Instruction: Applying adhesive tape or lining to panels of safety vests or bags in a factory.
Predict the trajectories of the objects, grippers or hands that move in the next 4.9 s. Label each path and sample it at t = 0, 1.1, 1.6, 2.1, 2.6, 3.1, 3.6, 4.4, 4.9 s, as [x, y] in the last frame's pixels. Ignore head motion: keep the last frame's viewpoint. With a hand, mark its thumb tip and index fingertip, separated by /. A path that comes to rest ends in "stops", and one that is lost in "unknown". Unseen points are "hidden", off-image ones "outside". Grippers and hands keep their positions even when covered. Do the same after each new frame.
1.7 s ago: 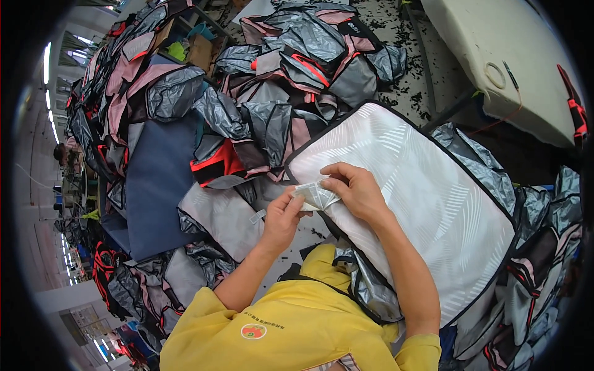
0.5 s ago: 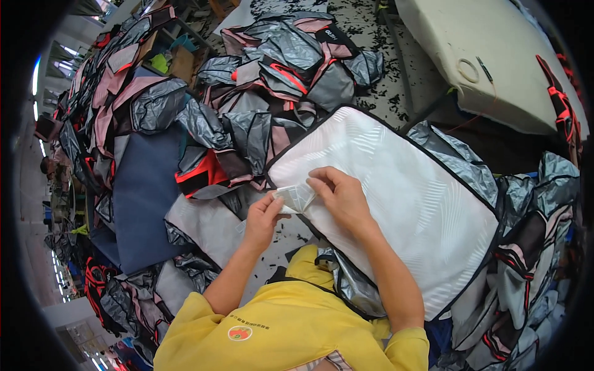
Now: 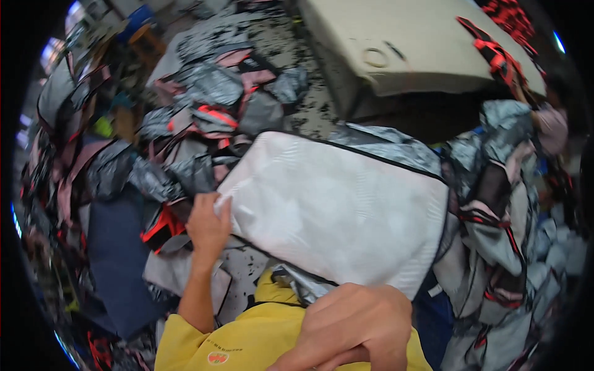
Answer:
pink, white and silver fabric bag: [334, 211] [364, 209] [390, 172] [357, 205] [346, 212] [353, 220] [341, 218] [351, 213] [347, 210]
left hand: [229, 201]/[221, 197] [321, 106]/[318, 106] [300, 209]/[289, 202] [297, 246]/[294, 239] [310, 245]/[296, 233] [274, 245]/[272, 255] [285, 280]/[276, 280] [330, 246]/[335, 237] [332, 266]/[338, 262]
right hand: outside [446, 236]/[435, 247] [420, 249]/[416, 245] [413, 274]/[428, 265] [427, 264]/[428, 264] [390, 302]/[392, 302] [373, 273]/[387, 259] [339, 287]/[349, 271] [397, 256]/[399, 251]

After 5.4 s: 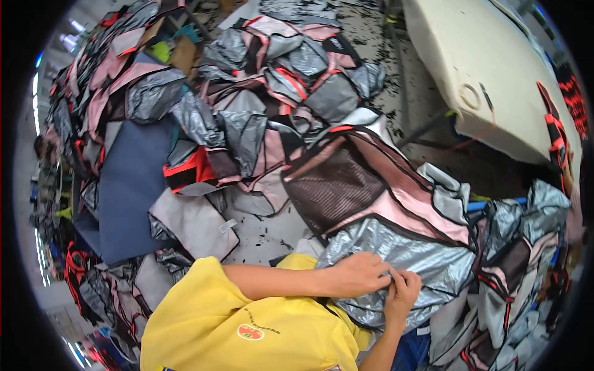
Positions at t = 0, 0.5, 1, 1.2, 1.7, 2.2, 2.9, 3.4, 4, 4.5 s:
pink, white and silver fabric bag: [390, 223] [384, 216] [395, 229] [395, 233] [399, 231] [441, 215] [383, 218] [387, 209] [384, 208] [393, 197]
left hand: [375, 283]/[379, 278] [378, 282]/[379, 278] [405, 218]/[419, 210] [396, 208]/[409, 199] [384, 178]/[382, 178] [369, 136]/[388, 121] [328, 239]/[342, 232] [336, 251]/[346, 239] [387, 224]/[386, 220] [385, 216]/[387, 212]
right hand: [393, 283]/[393, 271] [393, 280]/[393, 269] [387, 278]/[390, 267] [385, 278]/[387, 267] [474, 243]/[478, 237] [517, 270]/[508, 279] [408, 300]/[410, 303] [382, 267]/[387, 254] [359, 272]/[365, 262] [363, 275]/[372, 262]

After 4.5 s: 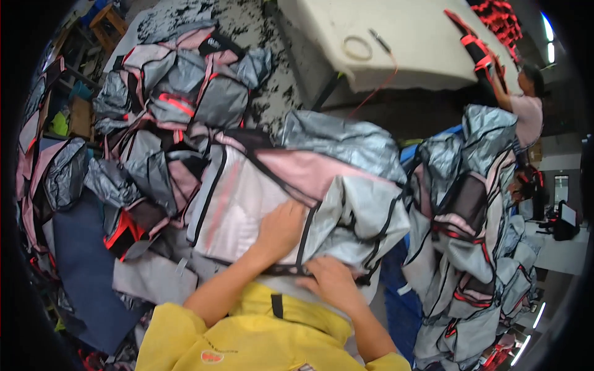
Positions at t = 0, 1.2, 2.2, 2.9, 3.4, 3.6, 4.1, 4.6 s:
black thread snips with orange cord: [381, 41] [338, 201] [310, 219] [300, 237] [336, 212] [326, 203] [315, 208] [330, 207]
left hand: [300, 218]/[300, 214] [299, 221]/[299, 215] [300, 217]/[298, 213] [239, 146]/[236, 129] [310, 222]/[298, 200] [299, 214]/[293, 195] [297, 207]/[294, 200] [304, 199]/[303, 194]
right hand: [304, 283]/[307, 267] [346, 222]/[344, 211] [316, 231]/[321, 222] [303, 246]/[308, 234] [325, 218]/[326, 208] [319, 203]/[318, 200] [312, 209]/[315, 207] [319, 208]/[315, 212]

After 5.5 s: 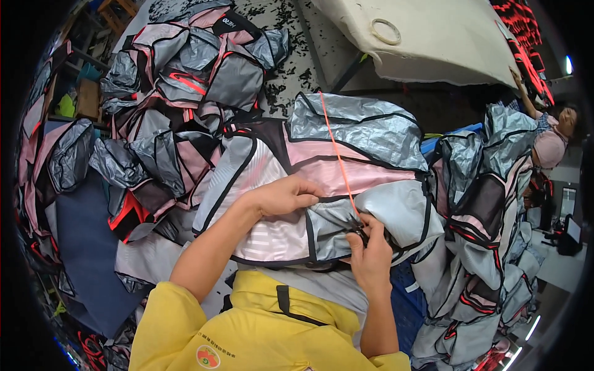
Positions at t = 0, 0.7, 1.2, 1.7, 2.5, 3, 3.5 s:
pink, white and silver fabric bag: [320, 181] [318, 184] [318, 184] [320, 183] [319, 184] [311, 186] [301, 184]
black thread snips with orange cord: [362, 234] [336, 214] [352, 215] [343, 218] [338, 209] [329, 225] [343, 222]
left hand: [317, 205]/[325, 203] [317, 205]/[324, 204] [333, 216]/[333, 209] [328, 194]/[325, 191] [328, 189]/[325, 187] [149, 153]/[141, 145] [313, 204]/[312, 181]
right hand: [349, 233]/[360, 220] [336, 221]/[345, 215] [350, 221]/[357, 216] [337, 218]/[347, 214] [334, 213]/[344, 210] [325, 229]/[334, 220] [337, 224]/[343, 215]

